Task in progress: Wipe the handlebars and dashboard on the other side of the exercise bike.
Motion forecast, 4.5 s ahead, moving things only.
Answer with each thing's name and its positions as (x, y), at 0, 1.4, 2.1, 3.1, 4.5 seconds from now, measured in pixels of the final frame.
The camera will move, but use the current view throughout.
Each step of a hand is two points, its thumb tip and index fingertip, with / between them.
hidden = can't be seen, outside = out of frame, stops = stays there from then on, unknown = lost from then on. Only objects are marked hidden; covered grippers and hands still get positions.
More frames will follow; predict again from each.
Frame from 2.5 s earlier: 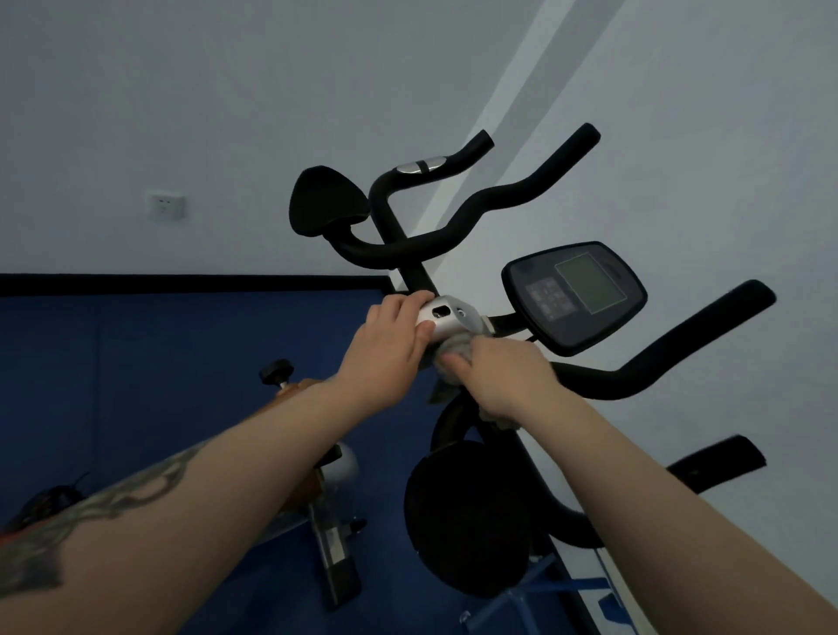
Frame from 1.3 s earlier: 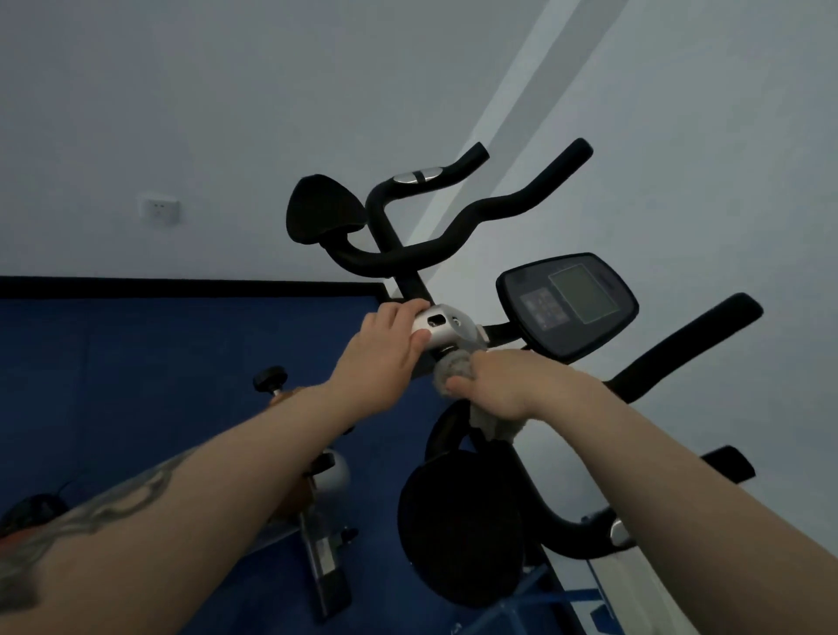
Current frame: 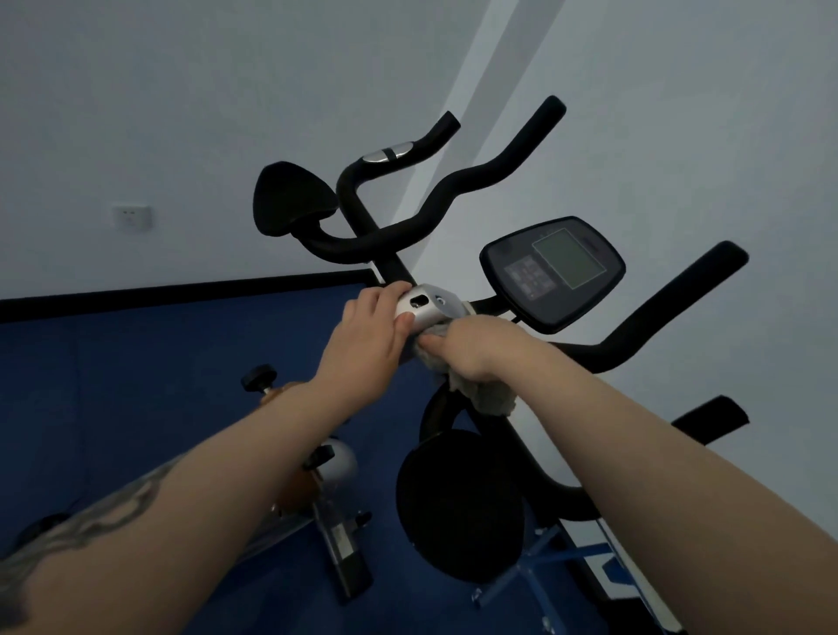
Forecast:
gray cleaning cloth: (466, 377) (453, 347) (542, 432) (532, 480) (546, 517)
left hand: (405, 309)/(405, 281) (405, 307)/(406, 282) (448, 401)/(461, 387) (498, 421)/(484, 422) (468, 407)/(456, 458)
right hand: (420, 338)/(441, 346) (448, 342)/(469, 348) (548, 416)/(547, 420) (527, 495)/(536, 460) (510, 464)/(518, 466)

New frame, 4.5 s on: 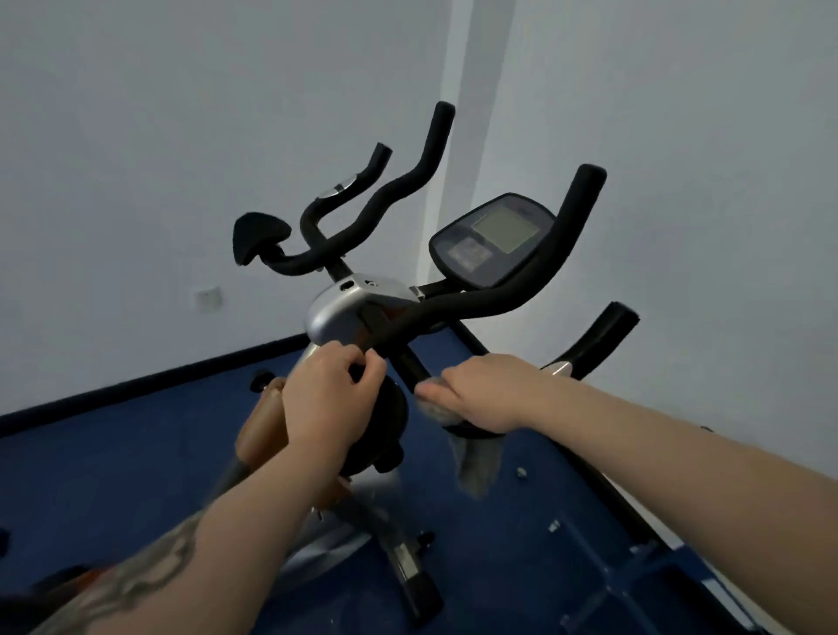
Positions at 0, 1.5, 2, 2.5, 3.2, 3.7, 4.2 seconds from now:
gray cleaning cloth: (469, 445) (421, 415) (512, 402) (447, 434) (417, 400) (553, 373) (485, 412)
left hand: (371, 351)/(357, 389) (370, 351)/(365, 384) (368, 351)/(361, 384) (368, 351)/(360, 387) (371, 350)/(362, 385) (403, 355)/(388, 387) (398, 354)/(383, 389)
right hand: (425, 400)/(441, 404) (398, 365)/(400, 362) (501, 403)/(525, 392) (432, 399)/(423, 371) (405, 362)/(407, 353) (548, 358)/(562, 356) (473, 401)/(509, 397)

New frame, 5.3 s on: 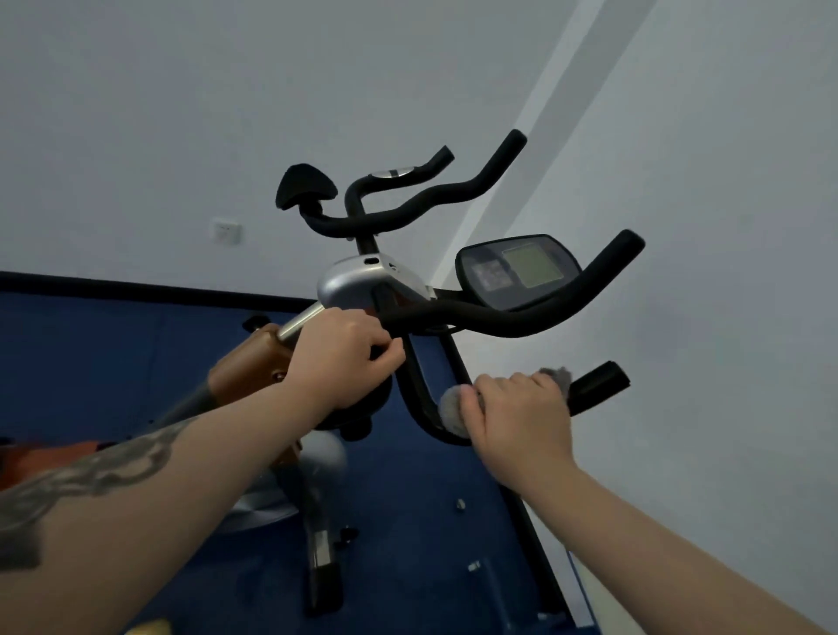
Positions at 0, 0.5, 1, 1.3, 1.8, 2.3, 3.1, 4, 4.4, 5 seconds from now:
gray cleaning cloth: (458, 410) (411, 373) (565, 361) (622, 442) (579, 379) (583, 390) (587, 390) (508, 419) (478, 421) (543, 418)
left hand: (397, 335)/(369, 365) (374, 319)/(362, 341) (472, 301)/(481, 313) (522, 392)/(529, 404) (513, 365)/(514, 380) (515, 384)/(513, 400) (462, 350)/(474, 363) (438, 365)/(442, 375) (442, 368)/(440, 386) (440, 355)/(410, 379)
right hand: (466, 384)/(478, 408) (402, 380)/(421, 367) (602, 346)/(577, 342) (693, 456)/(660, 430) (609, 383)/(604, 375) (583, 408)/(579, 402) (589, 366)/(617, 383) (573, 402)/(552, 411) (519, 411)/(512, 416) (600, 387)/(589, 404)

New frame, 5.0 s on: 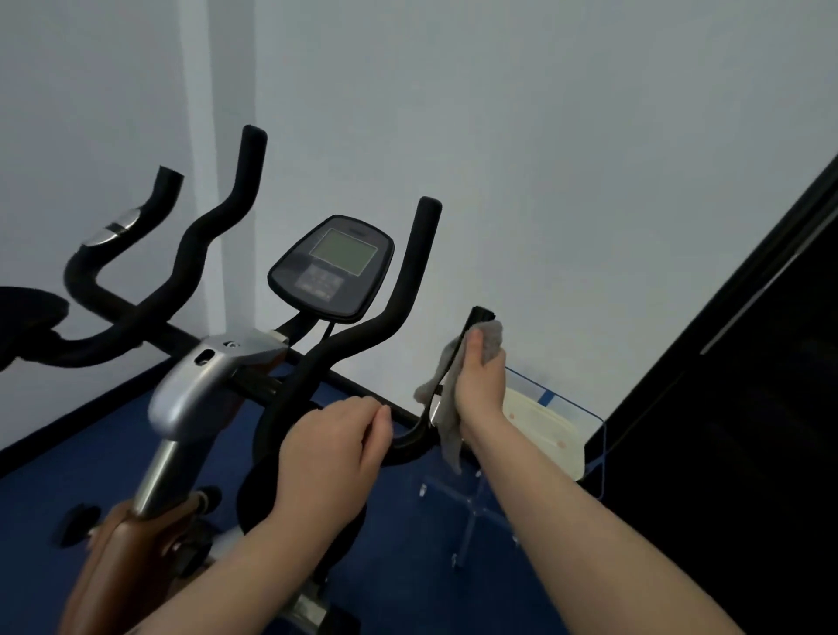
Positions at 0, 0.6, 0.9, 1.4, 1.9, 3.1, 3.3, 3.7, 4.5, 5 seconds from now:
gray cleaning cloth: (454, 377) (460, 355) (452, 370) (463, 344) (460, 329) (372, 450) (366, 447) (374, 460) (368, 462) (367, 463)
left hand: (380, 406)/(366, 444) (382, 401)/(366, 438) (380, 398)/(365, 434) (378, 396)/(368, 424) (372, 400)/(363, 429) (296, 430)/(294, 443) (295, 431)/(296, 444) (291, 434)/(292, 445) (283, 430)/(286, 449) (309, 432)/(305, 439)
right hand: (479, 330)/(473, 344) (471, 334)/(469, 338) (490, 322)/(466, 334) (475, 310)/(479, 313) (462, 309)/(472, 311) (311, 415)/(326, 413) (338, 445)/(350, 421) (334, 441)/(337, 409) (309, 430)/(317, 411) (317, 425)/(334, 410)

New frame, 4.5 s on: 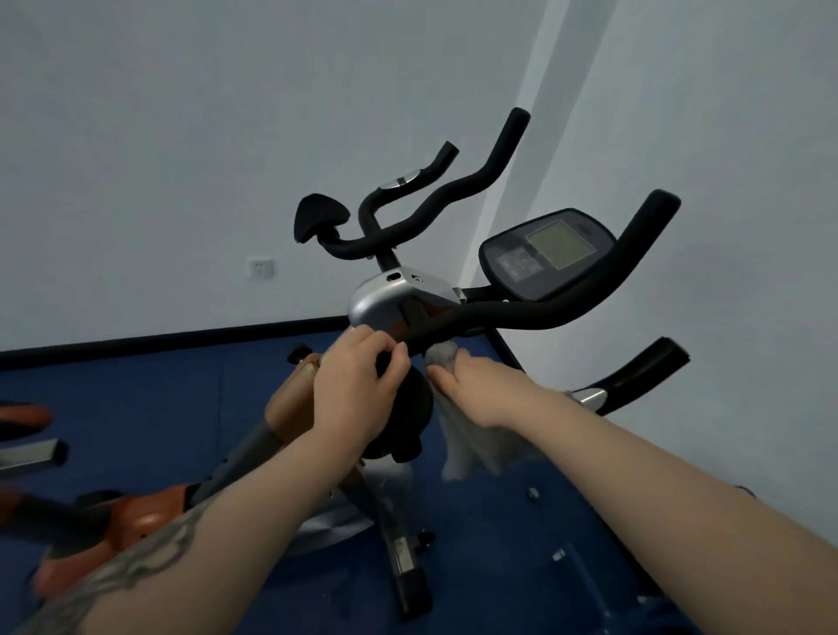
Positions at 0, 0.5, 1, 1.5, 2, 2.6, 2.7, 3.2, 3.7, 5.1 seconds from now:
gray cleaning cloth: (463, 429) (459, 427) (470, 434) (520, 417) (506, 417) (466, 440) (462, 434) (471, 430) (461, 425) (625, 340)
left hand: (401, 346)/(396, 363) (412, 355)/(412, 364) (413, 351)/(415, 362) (410, 352)/(412, 365) (409, 352)/(412, 365) (402, 348)/(406, 359) (400, 352)/(405, 360) (403, 349)/(407, 359) (405, 353)/(408, 364) (430, 358)/(425, 379)
right hand: (426, 366)/(449, 363) (433, 364)/(461, 369) (432, 360)/(453, 366) (512, 425)/(539, 417) (506, 407)/(536, 411) (452, 354)/(465, 362) (448, 358)/(460, 359) (429, 356)/(447, 351) (428, 354)/(452, 353) (668, 320)/(642, 332)

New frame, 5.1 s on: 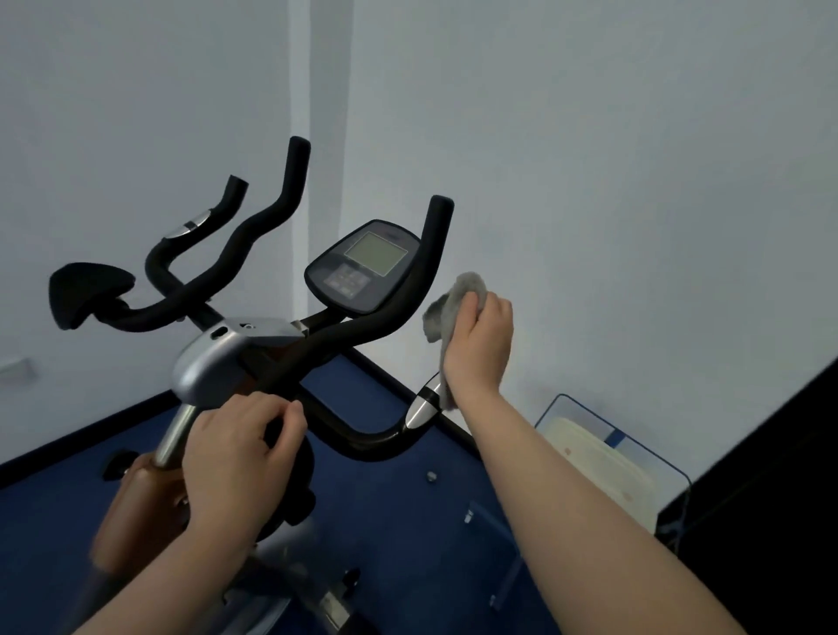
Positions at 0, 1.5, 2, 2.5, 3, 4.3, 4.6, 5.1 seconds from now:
gray cleaning cloth: (453, 321) (371, 469) (367, 469) (361, 432) (355, 455) (344, 453) (323, 424) (333, 444)
left hand: (293, 404)/(294, 427) (271, 402)/(276, 412) (266, 402)/(275, 413) (286, 408)/(289, 423) (284, 406)/(289, 423) (268, 403)/(279, 417) stops
right hand: (476, 295)/(463, 310) (313, 430)/(339, 422) (302, 420)/(329, 408) (361, 444)/(386, 435) (342, 404)/(335, 387) (333, 392)/(331, 377) (312, 413)/(329, 363) (307, 428)/(335, 418)

